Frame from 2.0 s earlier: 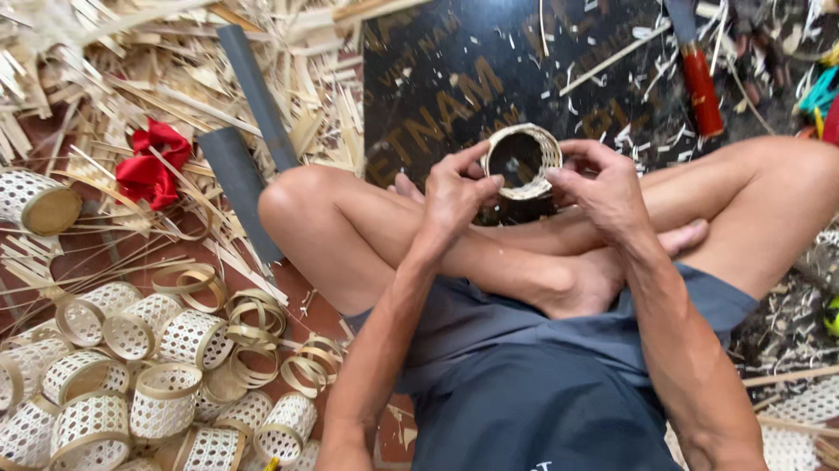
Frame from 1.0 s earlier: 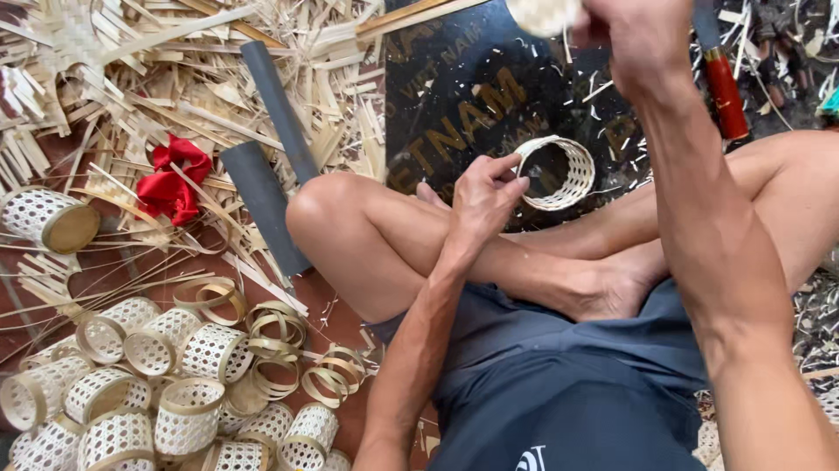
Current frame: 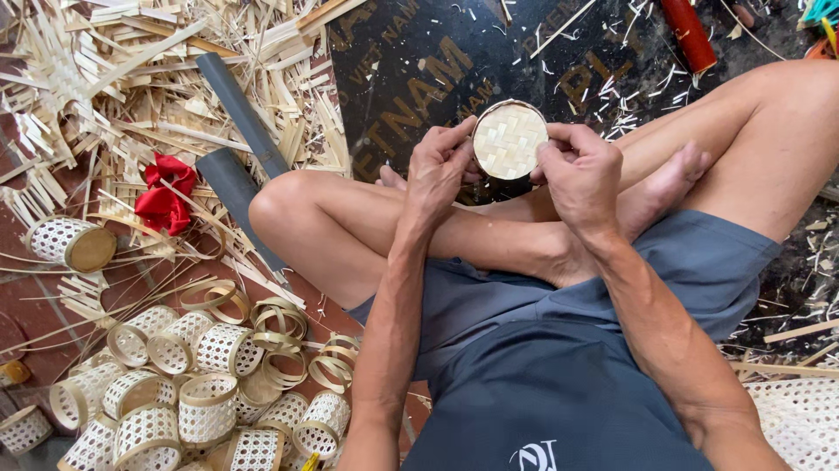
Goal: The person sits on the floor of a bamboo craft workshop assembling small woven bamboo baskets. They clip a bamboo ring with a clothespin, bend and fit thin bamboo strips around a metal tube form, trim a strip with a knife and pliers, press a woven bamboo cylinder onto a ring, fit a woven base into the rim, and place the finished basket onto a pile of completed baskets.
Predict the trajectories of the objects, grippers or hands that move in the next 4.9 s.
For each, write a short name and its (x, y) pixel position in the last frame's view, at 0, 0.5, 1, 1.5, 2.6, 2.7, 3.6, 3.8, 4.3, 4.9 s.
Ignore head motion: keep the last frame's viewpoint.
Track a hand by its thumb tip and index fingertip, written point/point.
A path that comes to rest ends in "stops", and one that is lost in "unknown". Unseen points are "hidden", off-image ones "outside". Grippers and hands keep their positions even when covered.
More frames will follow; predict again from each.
woven bamboo cylinder basket: (510, 141) (511, 138) (505, 136) (505, 137) (501, 136) (502, 134) (497, 144) (519, 136) (505, 135) (550, 178)
round woven bamboo base: (509, 141) (511, 138) (505, 136) (505, 137) (501, 135) (502, 134) (495, 144) (497, 156) (505, 135) (558, 217)
left hand: (473, 139)/(477, 120) (486, 166)/(470, 120) (505, 173)/(470, 105) (498, 164)/(471, 110) (480, 167)/(463, 109) (479, 166)/(463, 111) (450, 139)/(465, 129) (448, 147)/(466, 133) (474, 141)/(471, 134) (537, 227)/(531, 211)
right hand: (542, 143)/(542, 129) (536, 138)/(540, 120) (516, 142)/(525, 117) (513, 140)/(524, 118) (511, 139)/(527, 102) (521, 124)/(524, 101) (521, 127)/(516, 88) (510, 159)/(522, 102) (529, 115)/(522, 90) (578, 220)/(585, 199)

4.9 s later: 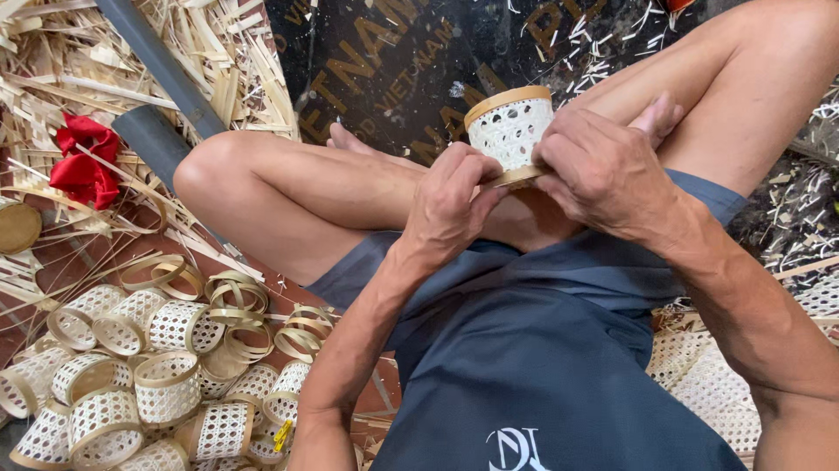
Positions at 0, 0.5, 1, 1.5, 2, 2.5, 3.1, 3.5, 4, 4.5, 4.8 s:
woven bamboo cylinder basket: (511, 135) (522, 132) (509, 129) (482, 86) (482, 86) (484, 98) (470, 72) stops
round woven bamboo base: (519, 179) (526, 164) (513, 145) (482, 86) (482, 87) (484, 98) (473, 73) stops
thin curved bamboo strip: outside outside outside outside outside outside outside (423, 131) (507, 101) (547, 126) (489, 72)
left hand: (500, 189)/(493, 172) (504, 173)/(489, 154) (483, 140)/(469, 138) (469, 114)/(443, 88) (465, 113)/(438, 68) (452, 100)/(444, 91) (450, 88)/(435, 73) (301, 60)/(318, 35) (356, 84)/(363, 59) (355, 137)/(377, 125) (467, 174)/(466, 163)
right hand: (543, 181)/(550, 158) (544, 160)/(563, 135) (537, 126)/(553, 114) (511, 82)/(524, 79) (510, 79)/(523, 69) (504, 74)/(513, 68) outside (557, 114)/(553, 113) (668, 9)/(647, 8) (708, 15)/(665, 33) (546, 125)/(537, 117)

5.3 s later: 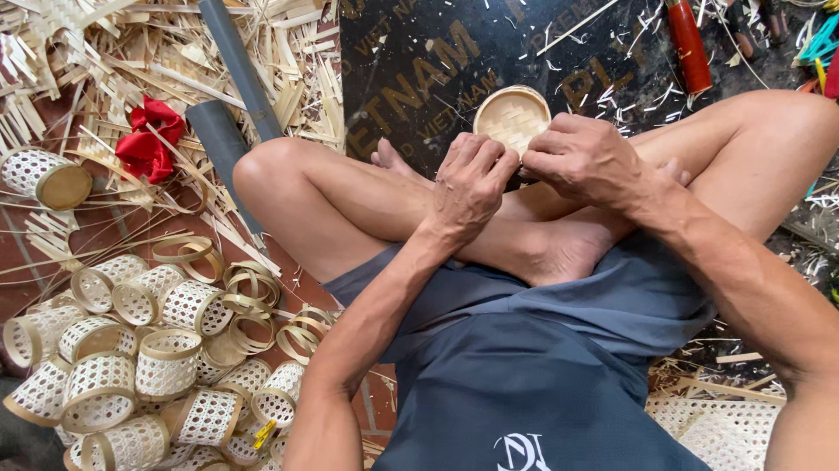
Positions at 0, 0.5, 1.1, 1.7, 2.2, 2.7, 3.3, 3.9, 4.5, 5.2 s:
left hand: (506, 169)/(510, 158) (506, 166)/(506, 163) (495, 172)/(496, 167) (489, 175)/(495, 163) (491, 161)/(494, 156) (492, 159)/(500, 149) (497, 162)/(503, 153) (504, 162)/(508, 148) (503, 161)/(506, 148) (472, 156)/(482, 130)
right hand: (535, 170)/(533, 161) (524, 170)/(527, 160) (523, 171)/(515, 159) (528, 172)/(519, 161) (508, 163)/(524, 162) (506, 161)/(523, 150) (516, 163)/(524, 157) (561, 121)/(558, 109) (519, 145)/(518, 142) (509, 154)/(516, 147)

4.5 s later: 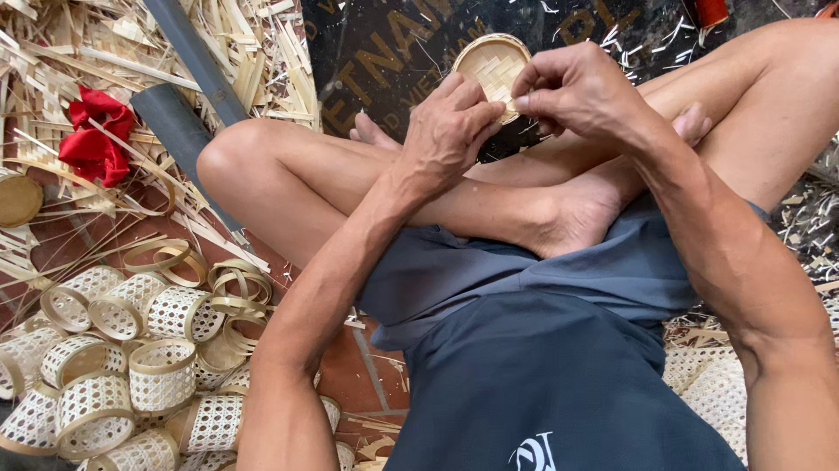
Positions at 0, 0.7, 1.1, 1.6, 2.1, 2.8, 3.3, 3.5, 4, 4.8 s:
woven bamboo cylinder basket: (493, 77) (492, 80) (490, 78) (484, 79) (484, 77) (490, 76) (487, 78) (483, 75) (473, 88) (473, 88)
round woven bamboo base: (493, 77) (492, 79) (490, 78) (485, 79) (485, 78) (490, 77) (487, 78) (484, 75) (478, 89) (478, 89)
thin curved bamboo strip: (493, 38) (488, 38) (485, 37) (482, 39) (482, 40) (458, 63) (457, 60) (482, 38) outside outside
left hand: (498, 124)/(501, 109) (464, 121)/(475, 90) (473, 122)/(483, 97) (476, 136)/(485, 124) (475, 137)/(495, 119) (501, 127)/(494, 125) (502, 128)/(498, 123) (502, 126)/(499, 122) (489, 147)/(499, 137) (503, 26)/(506, 21)
right hand: (515, 104)/(514, 101) (504, 116)/(511, 106) (502, 106)/(515, 100) (503, 111)/(511, 102) (502, 112)/(507, 105) (519, 114)/(518, 107) (520, 118)/(515, 108) (518, 113)/(517, 105) (545, 74)/(536, 57) (835, 49)/outside

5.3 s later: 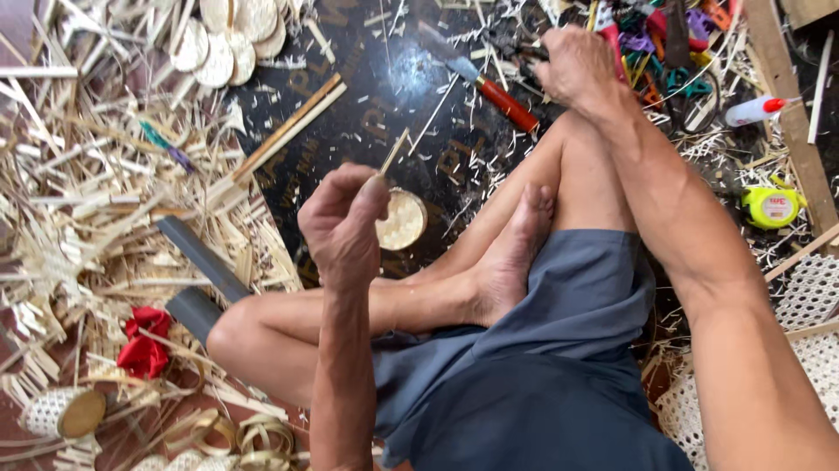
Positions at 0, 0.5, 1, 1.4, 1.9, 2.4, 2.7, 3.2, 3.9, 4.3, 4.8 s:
thin curved bamboo strip: (392, 154) (446, 135) (489, 145) (444, 142) (432, 132) (443, 129) (441, 132) (425, 164) (395, 176) (375, 177) (363, 182)
red-handled pruning shears: (608, 29) (608, 29) (608, 29) (608, 29) (602, 17) (688, 39) (774, 60) (597, 230) (535, 269) (525, 275) (525, 247)
left hand: (377, 181)/(380, 178) (425, 169)/(423, 169) (457, 178)/(453, 176) (397, 180)/(396, 183) (441, 183)/(439, 183) (471, 174)/(471, 175) (476, 174)/(478, 171) (480, 210)/(479, 203) (459, 226)/(447, 223) (450, 232)/(434, 234) (427, 233)/(410, 235)
right hand: (544, 60)/(551, 46) (721, 176)/(730, 160) (595, 259)/(613, 234) (605, 227)/(627, 200) (605, 38)/(622, 8) unknown

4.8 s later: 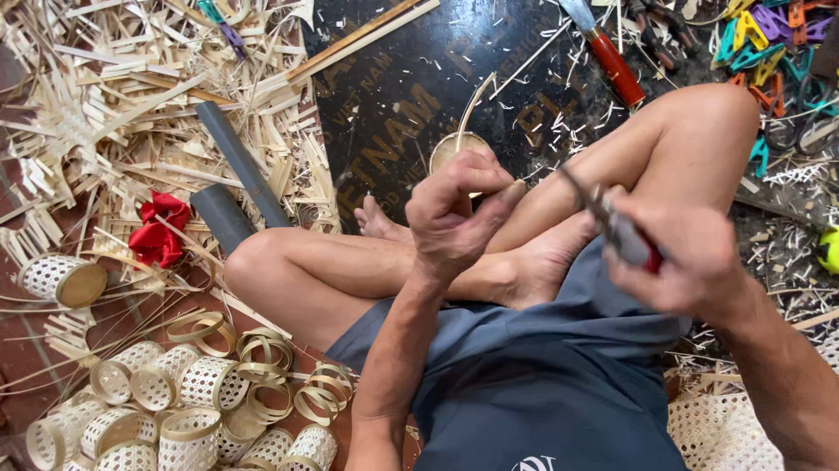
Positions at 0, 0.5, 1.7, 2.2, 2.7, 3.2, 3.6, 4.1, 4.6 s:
woven bamboo cylinder basket: (459, 153) (459, 153) (459, 153) (471, 158) (476, 158) (472, 159) (469, 158) stops
round woven bamboo base: (458, 153) (458, 153) (458, 153) (470, 158) (476, 158) (471, 160) (467, 159) stops
thin curved bamboo strip: (468, 111) (355, 132) (472, 159) (465, 130) (470, 132) (466, 133) stops
red-handled pruning shears: (619, 229) (517, 32) (536, 75) (536, 75) (536, 75) (536, 75) (536, 75) (536, 75) hidden
left hand: (520, 188)/(505, 185) (300, 215)/(302, 192) (441, 247)/(442, 239) (473, 207)/(478, 188) (495, 204)/(497, 180) (471, 197)/(476, 187) (470, 198)/(470, 190) stops
right hand: (617, 248)/(611, 197) (515, 49)/(526, 26) (538, 200)/(536, 188) (498, 197)/(496, 186) (508, 195)/(508, 186) (498, 198)/(499, 187) (476, 179)/(481, 178) (495, 193)/(491, 190) (491, 192)/(492, 187)

